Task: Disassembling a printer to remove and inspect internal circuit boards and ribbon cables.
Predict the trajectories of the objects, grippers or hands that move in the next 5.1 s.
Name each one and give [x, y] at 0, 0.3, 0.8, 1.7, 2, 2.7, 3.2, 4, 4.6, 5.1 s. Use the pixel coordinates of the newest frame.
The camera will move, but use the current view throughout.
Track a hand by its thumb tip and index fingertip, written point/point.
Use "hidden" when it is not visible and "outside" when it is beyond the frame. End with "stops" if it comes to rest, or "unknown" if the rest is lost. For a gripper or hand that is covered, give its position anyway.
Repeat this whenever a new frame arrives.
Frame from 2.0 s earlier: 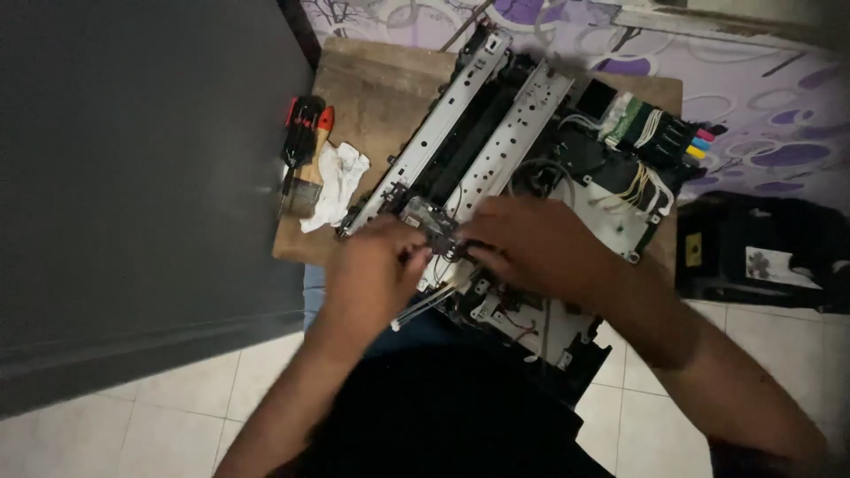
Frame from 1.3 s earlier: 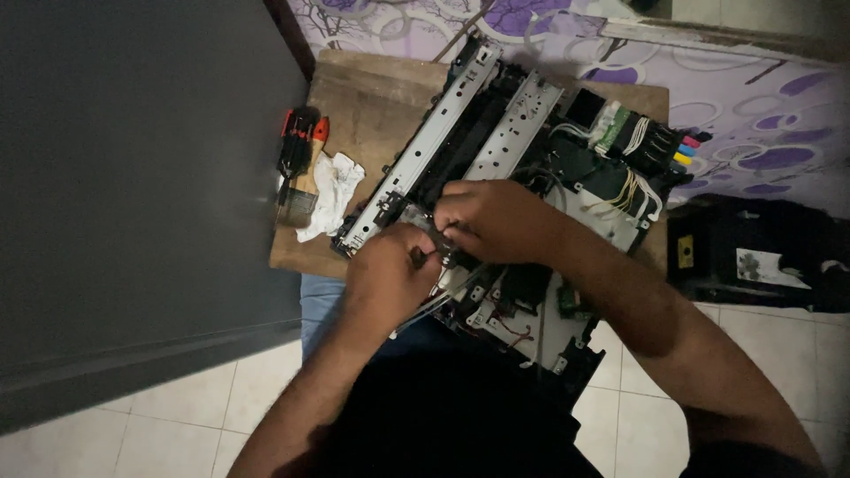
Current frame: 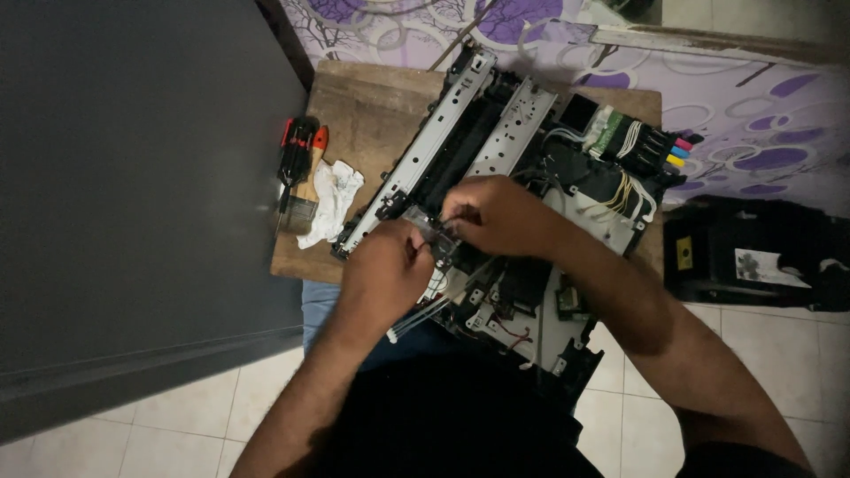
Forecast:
black printhead carriage with orange label: [422, 224] [417, 214] [427, 224] [432, 218] [432, 218] [441, 213] [450, 211] [464, 168] [472, 160] [476, 166]
thin black drive belt: [444, 228] [436, 241] [445, 216] [430, 254] [433, 267] [456, 259] [456, 259] [467, 211] [479, 216] hidden
left hand: [423, 254]/[418, 255] [423, 254]/[422, 248] [424, 261]/[418, 259] [411, 278]/[408, 271] [392, 318]/[392, 302] [408, 247]/[422, 193] [414, 221]/[443, 189] [434, 190]/[443, 98] [468, 227]/[405, 145] [485, 237]/[486, 216]
right hand: [454, 225]/[444, 222] [448, 237]/[441, 236] [459, 218]/[453, 215] [465, 198]/[466, 190] [476, 184]/[476, 181] [495, 172]/[516, 112] [470, 241]/[469, 193] [512, 216]/[499, 168] [508, 210]/[503, 159] [517, 225]/[514, 161]

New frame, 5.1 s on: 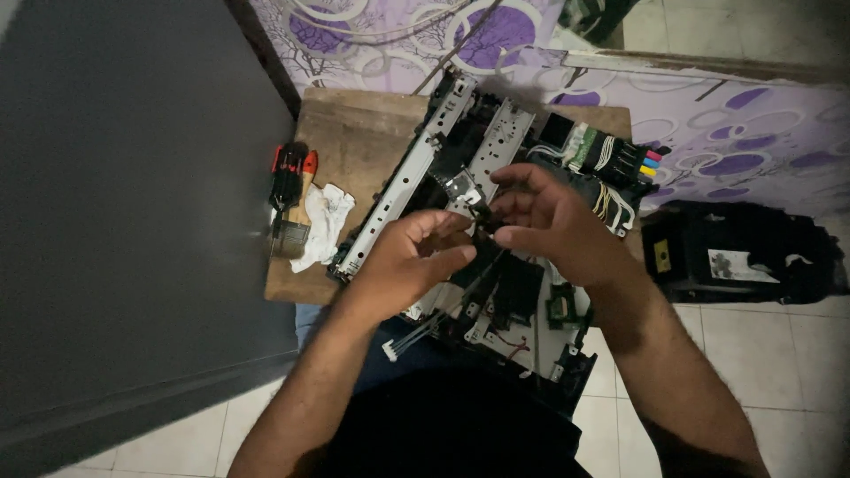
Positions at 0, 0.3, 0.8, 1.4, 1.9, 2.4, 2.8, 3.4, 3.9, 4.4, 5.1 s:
black printhead carriage with orange label: [460, 185] [448, 191] [441, 194] [433, 200] [430, 219] [427, 215] [426, 216] [438, 212] [454, 217] [463, 219] [471, 214]
thin black drive belt: hidden hidden hidden hidden [506, 237] [538, 231] [527, 236] hidden hidden hidden [531, 244]
left hand: [472, 251]/[472, 231] [485, 251]/[484, 233] [474, 251]/[469, 247] [465, 248]/[477, 250] [454, 270]/[461, 286] [448, 273]/[444, 295] [437, 275]/[437, 277] [445, 275]/[451, 274] [458, 269]/[473, 282] [463, 273]/[488, 265] [459, 253]/[485, 247]
right hand: [501, 239]/[495, 178] [492, 248]/[511, 172] [483, 252]/[535, 176] [461, 277]/[535, 207] [528, 244]/[511, 216] [600, 180]/[606, 160] [573, 237]/[557, 186] [543, 244]/[503, 211] [511, 262]/[476, 241] [509, 266]/[503, 274] [550, 253]/[542, 244]

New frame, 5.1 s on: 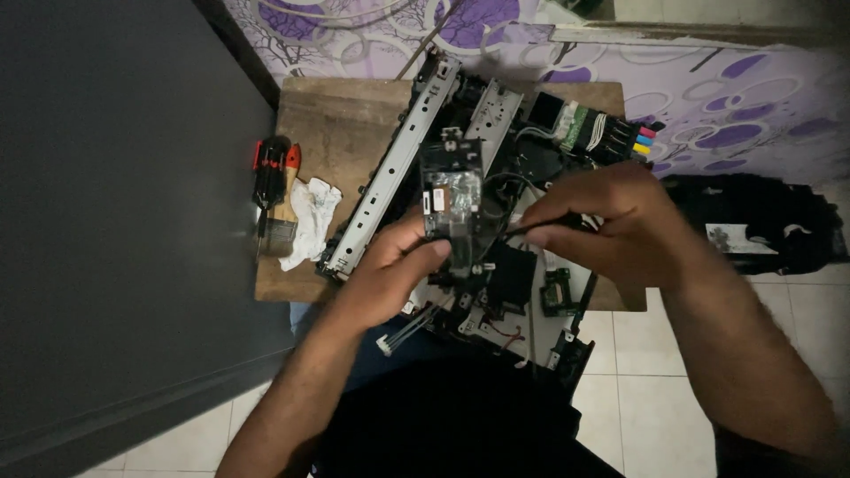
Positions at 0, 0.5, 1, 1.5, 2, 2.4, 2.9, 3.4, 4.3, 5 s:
black printhead carriage with orange label: [453, 203] [475, 219] [442, 190] [471, 180] [475, 176] [482, 172] [484, 174] [486, 174] [484, 178] [442, 183]
thin black drive belt: [513, 232] [535, 229] [567, 214] [527, 223] [483, 233] [444, 241] [436, 219] [448, 235] [435, 217] [403, 234]
left hand: [442, 244]/[468, 237] [437, 274]/[451, 248] [409, 219]/[417, 206] [444, 217]/[469, 224] [432, 232]/[455, 221] [433, 243]/[444, 237] [419, 213]/[424, 225] [434, 246]/[435, 266] [413, 231]/[414, 225] [422, 241]/[437, 232]
right hand: [533, 241]/[525, 232] [577, 218]/[578, 206] [671, 153]/[657, 151] [470, 225]/[476, 222] [486, 199]/[473, 190] [498, 197]/[487, 187] [494, 208]/[483, 188] [507, 196]/[485, 179] [504, 216]/[491, 187] [463, 222]/[462, 207]

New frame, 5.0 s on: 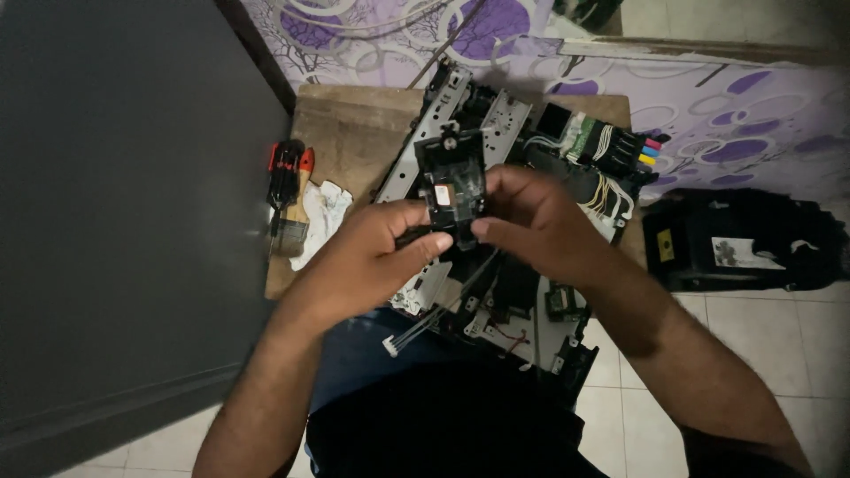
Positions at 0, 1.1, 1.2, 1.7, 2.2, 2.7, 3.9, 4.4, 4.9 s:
black printhead carriage with orange label: [453, 186] [474, 198] [472, 195] [468, 188] [490, 183] [502, 184] [433, 207] [476, 203] [433, 244]
thin black drive belt: [414, 235] hidden hidden hidden [431, 224] [430, 226] hidden hidden hidden
left hand: [433, 241]/[447, 234] [444, 227]/[437, 246] [444, 228]/[439, 244] [443, 212]/[443, 236] [442, 247]/[451, 222] [413, 239]/[416, 245] [429, 262]/[433, 272] [463, 242]/[454, 258] [419, 292]/[415, 303]
right hand: [473, 225]/[472, 210] [480, 259]/[514, 274] [490, 245]/[490, 248] [484, 252]/[472, 226] [485, 227]/[480, 219] [500, 227]/[488, 209] [459, 252]/[441, 234] [506, 250]/[520, 230] [522, 290]/[484, 271]

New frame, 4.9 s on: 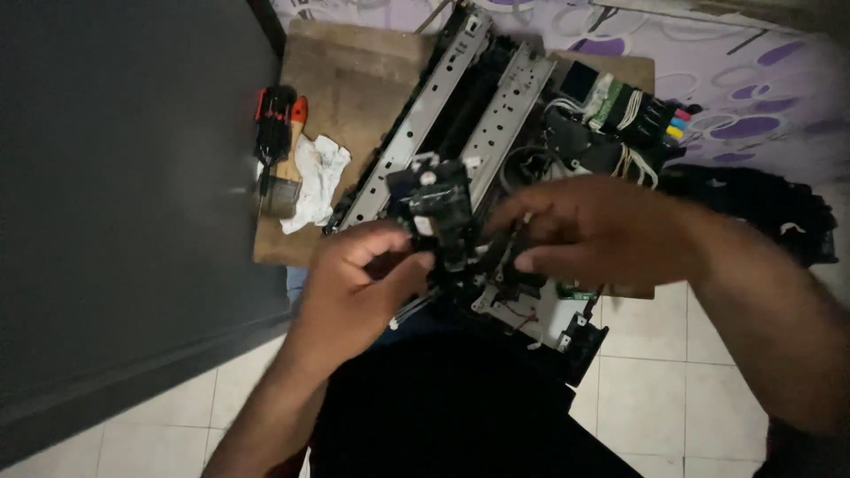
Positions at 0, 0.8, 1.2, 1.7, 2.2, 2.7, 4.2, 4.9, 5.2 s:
black printhead carriage with orange label: [440, 215] [430, 224] [418, 237] [409, 238] [409, 242] [409, 239] [415, 215] [417, 211] [423, 205]
thin black drive belt: hidden [414, 268] [408, 279] [399, 283] [376, 255] hidden [364, 239] [420, 262] [423, 258]
left hand: [423, 267]/[418, 279] [421, 280]/[423, 280] [418, 290]/[416, 284] [392, 305]/[385, 297] [356, 245]/[356, 252] [372, 208]/[374, 200] [331, 239]/[327, 223] [400, 306]/[392, 310] [374, 300]/[363, 300]
right hand: [535, 268]/[493, 245] [453, 238]/[450, 228] [446, 239]/[439, 237] [438, 232]/[433, 223] [432, 239]/[436, 228] [434, 242]/[439, 229] [448, 255]/[444, 216] [446, 256]/[445, 220] [453, 254]/[457, 210]

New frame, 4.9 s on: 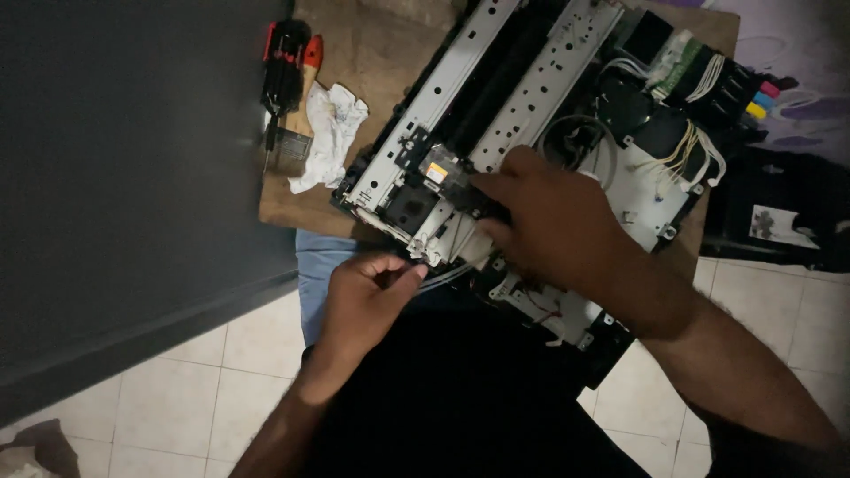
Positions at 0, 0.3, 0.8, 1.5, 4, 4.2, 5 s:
thin black drive belt: [446, 232] [452, 230] [452, 230] [461, 232] [535, 109] [537, 101] [529, 103]
left hand: [422, 278]/[414, 282] [396, 274]/[383, 272] [436, 269]/[434, 257] [435, 276]/[435, 271] [439, 257]/[431, 245] [440, 256]/[430, 244] [434, 256]/[426, 251]
right hand: [478, 229]/[478, 186] [486, 227]/[492, 175] [531, 228]/[501, 180] [527, 206]/[514, 169] outside outside [609, 4]/outside

